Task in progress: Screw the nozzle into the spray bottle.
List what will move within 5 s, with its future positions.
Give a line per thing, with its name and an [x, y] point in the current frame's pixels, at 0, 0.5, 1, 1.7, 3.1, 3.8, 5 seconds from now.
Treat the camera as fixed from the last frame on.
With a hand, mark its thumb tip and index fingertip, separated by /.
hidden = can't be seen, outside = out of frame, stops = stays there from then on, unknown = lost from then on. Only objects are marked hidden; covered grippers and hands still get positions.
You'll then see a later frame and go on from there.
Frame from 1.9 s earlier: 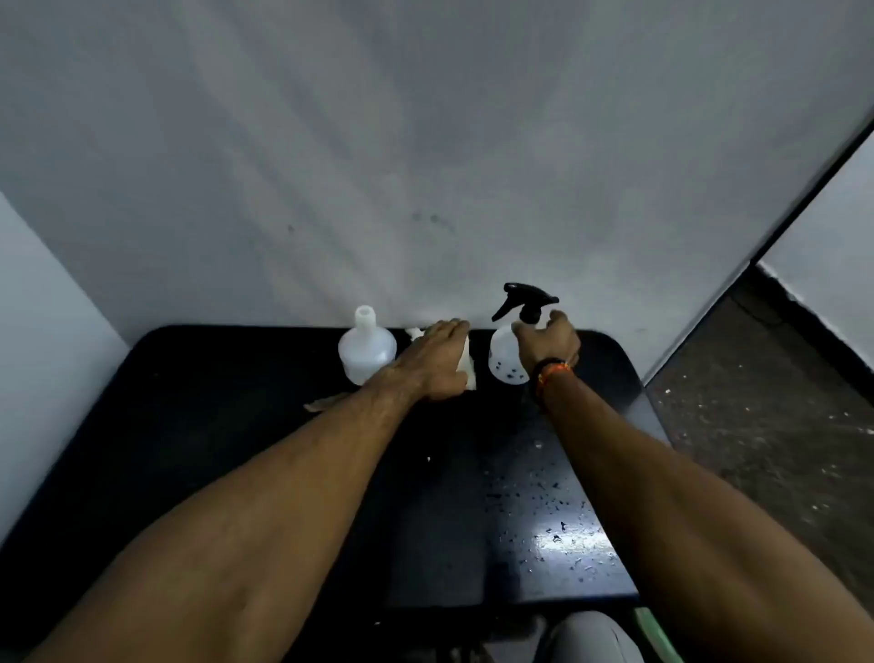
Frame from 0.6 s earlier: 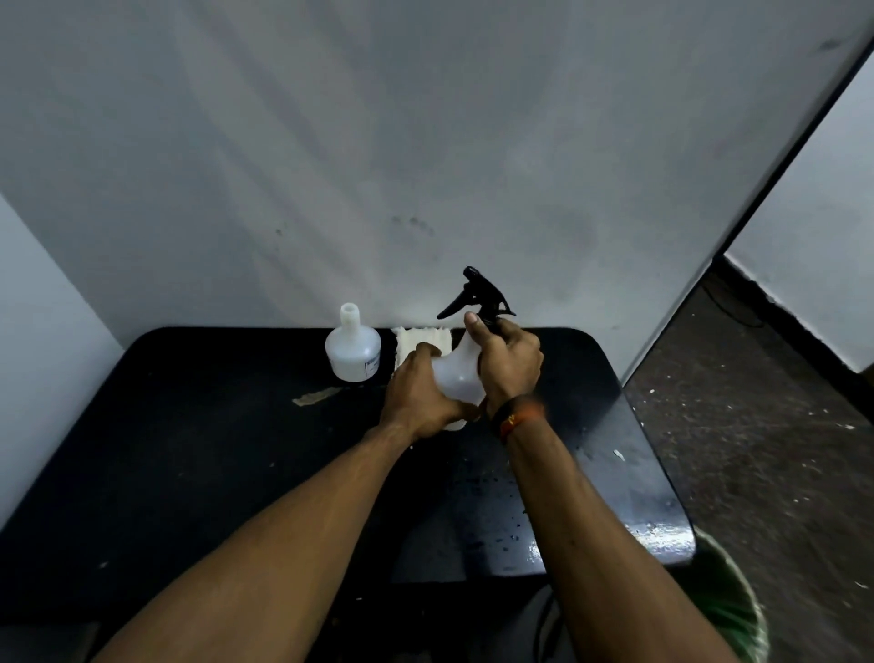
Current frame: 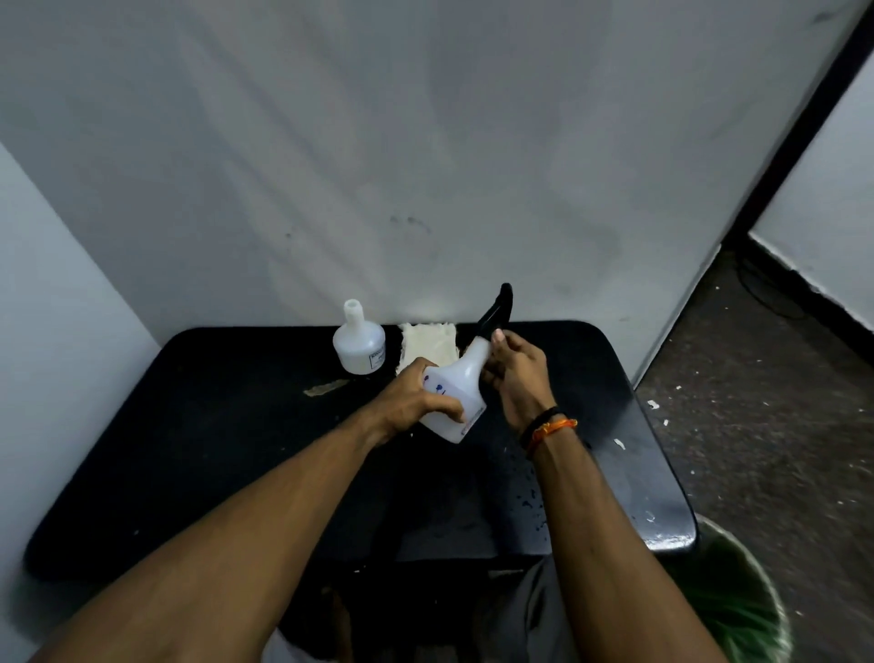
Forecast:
white plastic bottle with dark dots: [456, 398] [434, 396] [422, 390] [393, 390] [495, 325] [457, 339] [457, 339]
white plastic bottle with printed label: [359, 343] [359, 343] [359, 343] [359, 343] [359, 343] [359, 343] [367, 371]
black trigger spray nozzle with tube: [497, 312] [474, 310] [464, 311] [544, 298] [533, 292] [461, 300] [475, 279]
left hand: [467, 416]/[446, 381] [450, 417]/[453, 396] [440, 418]/[442, 389] [400, 433]/[400, 377] [511, 360]/[485, 324] [393, 357]/[375, 376] [388, 395]/[355, 360]
right hand: [494, 334]/[480, 340] [465, 335]/[467, 339] [456, 336]/[457, 336] [524, 307]/[517, 320] [523, 314]/[524, 320] [456, 318]/[453, 325] [464, 294]/[456, 300]

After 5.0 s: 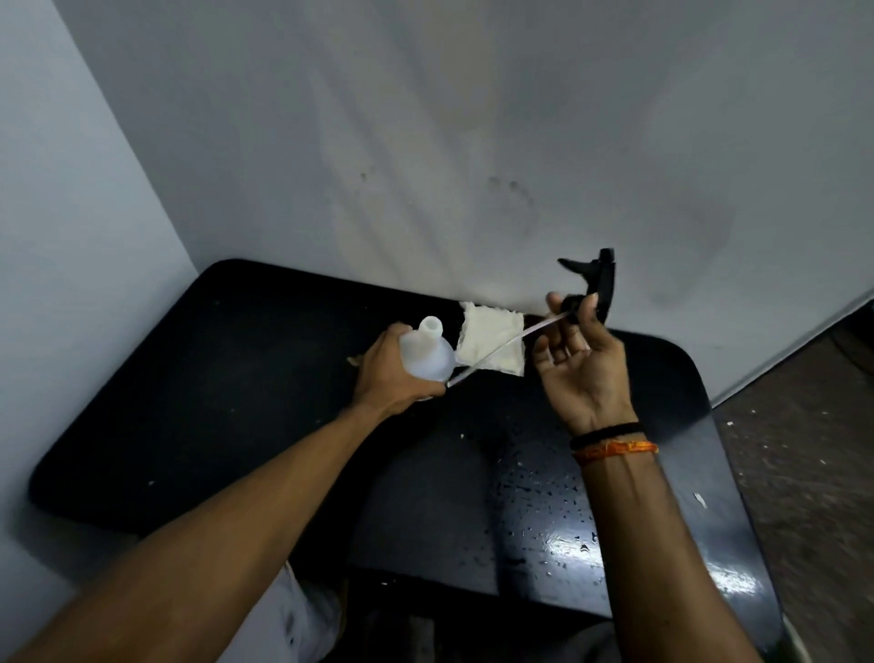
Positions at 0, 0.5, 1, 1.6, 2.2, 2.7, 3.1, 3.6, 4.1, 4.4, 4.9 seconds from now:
white plastic bottle with printed label: [427, 355] [452, 377] [457, 379] [494, 384] [517, 392] [510, 379] [511, 378] [505, 375] [511, 380] [506, 370] [501, 379]
black trigger spray nozzle with tube: [598, 280] [648, 280] [608, 270] [526, 266] [550, 265] [554, 266] [561, 274] [553, 276] [565, 279] [561, 277] [555, 285]
left hand: [446, 388]/[414, 338] [461, 419]/[444, 353] [468, 423]/[451, 355] [505, 417]/[492, 355] [521, 419]/[526, 376] [525, 410]/[512, 354] [529, 410]/[508, 350] [524, 406]/[501, 345] [528, 413]/[511, 349] [529, 408]/[499, 337] [521, 411]/[500, 352]
right hand: [582, 298]/[563, 299] [615, 292]/[605, 290] [576, 296]/[578, 290] [526, 317]/[522, 292] [548, 315]/[535, 293] [555, 304]/[536, 303] [525, 310]/[554, 296] [537, 316]/[530, 298] [547, 315]/[522, 300] [537, 310]/[526, 305] [539, 314]/[520, 311]

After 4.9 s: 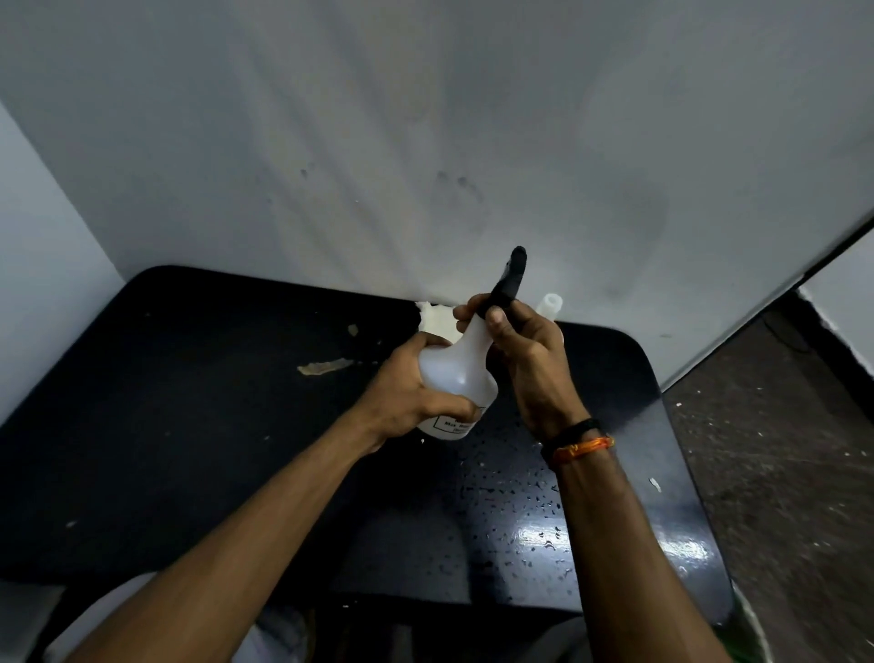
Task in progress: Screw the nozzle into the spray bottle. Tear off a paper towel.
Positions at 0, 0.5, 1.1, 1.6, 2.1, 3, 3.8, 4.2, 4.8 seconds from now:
white plastic bottle with printed label: [457, 381] [436, 368] [358, 337] [347, 302] stops
black trigger spray nozzle with tube: [507, 282] [485, 283] [364, 259] [343, 235] stops
left hand: [478, 414]/[456, 353] [459, 404]/[428, 337] [383, 357]/[345, 312] [372, 324]/[318, 287] [407, 386]/[407, 361] [409, 390]/[408, 362] stops
right hand: [491, 312]/[473, 310] [468, 319]/[462, 309] [449, 379]/[448, 382] [442, 398]/[443, 396] [451, 370]/[444, 367] [429, 353]/[426, 354] [446, 350]/[440, 339] [435, 344]/[434, 337] [432, 354]/[430, 357]

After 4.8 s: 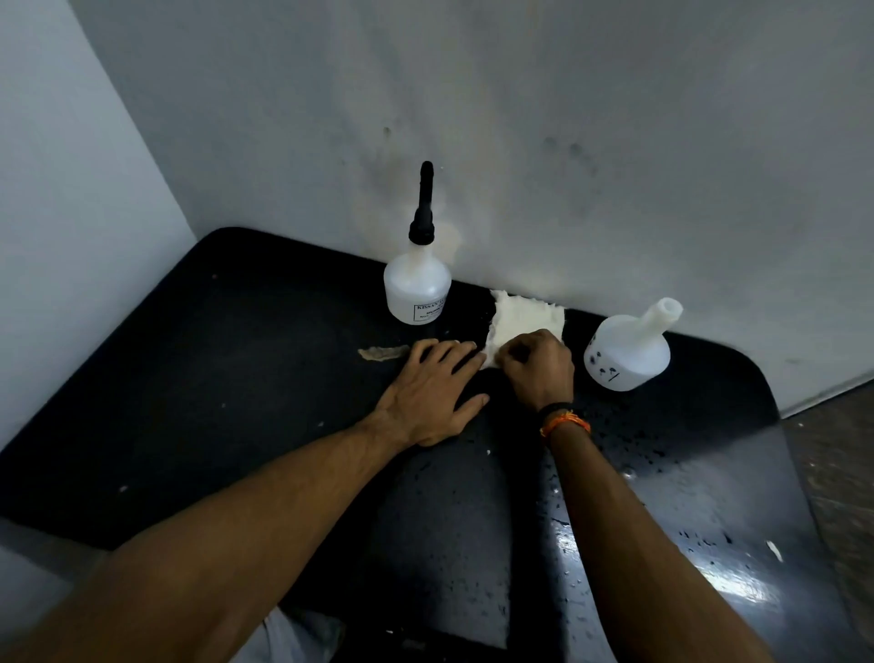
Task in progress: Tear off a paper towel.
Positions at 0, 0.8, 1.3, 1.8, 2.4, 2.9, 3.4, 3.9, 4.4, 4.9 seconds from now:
white paper towel sheet: [524, 321] [524, 321] [522, 320] [517, 329] [528, 330] [602, 342] [521, 416] [525, 418] [539, 399] [548, 364]
left hand: [483, 395]/[479, 352] [475, 346]/[492, 321] [473, 353]/[490, 324] [474, 352]/[492, 323] [477, 356]/[503, 329] [469, 357]/[503, 320] [400, 400]/[411, 369] [396, 416]/[400, 369] [440, 418]/[439, 376] [453, 400]/[445, 354]
right hand: [506, 353]/[503, 356] [514, 356]/[508, 347] [504, 321]/[508, 330] [531, 324]/[524, 328] [564, 287]/[551, 294] [630, 322]/[638, 328] [518, 457]/[509, 446] [497, 445]/[505, 418] [555, 391]/[549, 389] [551, 362]/[560, 345]

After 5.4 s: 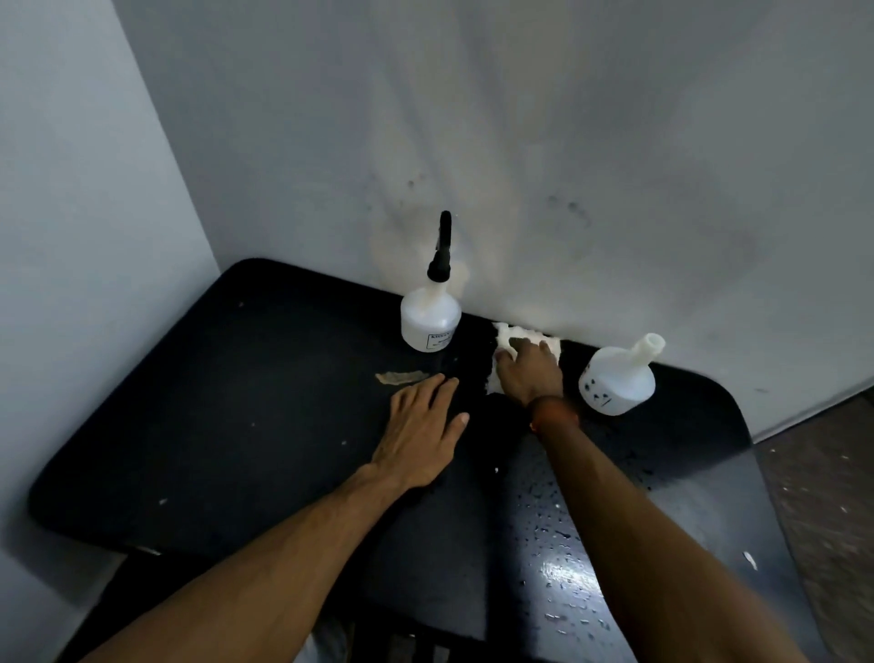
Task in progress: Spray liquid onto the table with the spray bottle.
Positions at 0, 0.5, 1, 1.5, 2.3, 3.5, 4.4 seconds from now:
white plastic bottle with printed label: [430, 319] [430, 319] [448, 350] [484, 436] [614, 592] [739, 657] [670, 608]
black trigger spray nozzle with tube: [441, 249] [441, 249] [484, 279] [555, 361] [637, 475] [650, 551] [616, 478]
white paper towel sheet: [524, 350] [531, 369] stops
left hand: [461, 410]/[452, 373] [442, 388]/[427, 355] [471, 406]/[417, 346] [516, 508]/[487, 410] [444, 511]/[442, 438] [391, 469]/[402, 426] [394, 470]/[403, 425]
right hand: [502, 353]/[511, 350] [411, 276]/[458, 256] [460, 307]/[474, 301] [515, 398]/[528, 385] [589, 469]/[586, 468] [623, 558]/[617, 539] [590, 492]/[617, 483]

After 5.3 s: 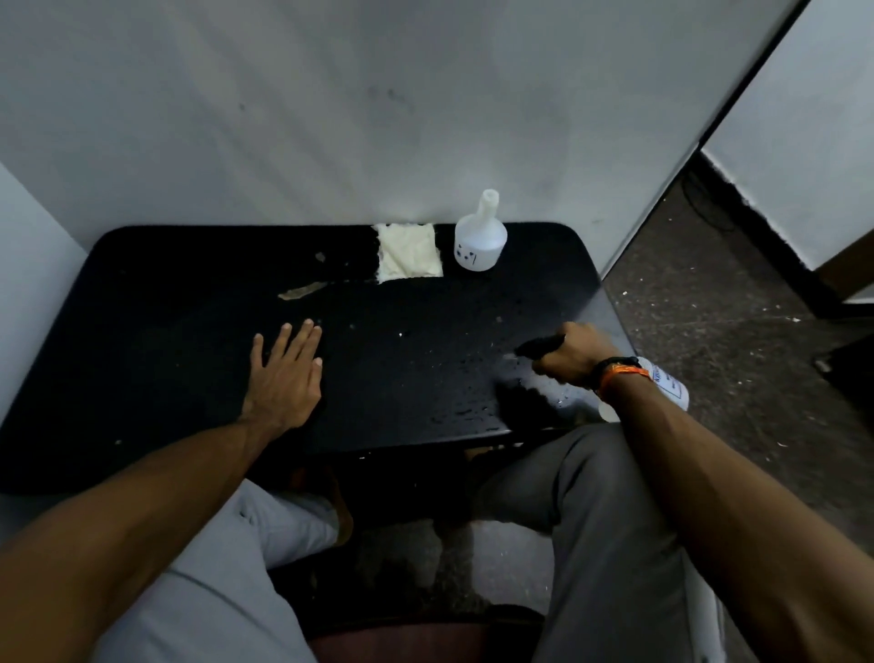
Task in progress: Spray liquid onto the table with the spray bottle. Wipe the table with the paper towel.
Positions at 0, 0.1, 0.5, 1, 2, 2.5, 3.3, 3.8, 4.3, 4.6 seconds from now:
white plastic bottle with printed label: [653, 388] [657, 387] [636, 380] [551, 391] [605, 384] [532, 385] [390, 325] [322, 259] [308, 241] [308, 241]
black trigger spray nozzle with tube: [539, 347] [548, 335] [546, 315] [487, 308] [521, 316] [491, 295] [400, 260] [311, 196] [297, 174] [297, 174]
left hand: [314, 360]/[312, 325] [314, 360]/[311, 326] [314, 363]/[311, 332] [315, 361]/[312, 327] [316, 360]/[313, 326] [318, 358]/[312, 325] [418, 350]/[378, 298] [342, 277]/[302, 242] [326, 276]/[270, 256] [353, 298]/[356, 286]
right hand: [534, 365]/[544, 367] [536, 348]/[543, 347] [533, 326]/[551, 328] [470, 321]/[485, 323] [509, 331]/[522, 332] [464, 311]/[480, 308] [356, 288]/[394, 251] [416, 292]/[419, 276] [410, 284]/[413, 279] [397, 287]/[400, 267]

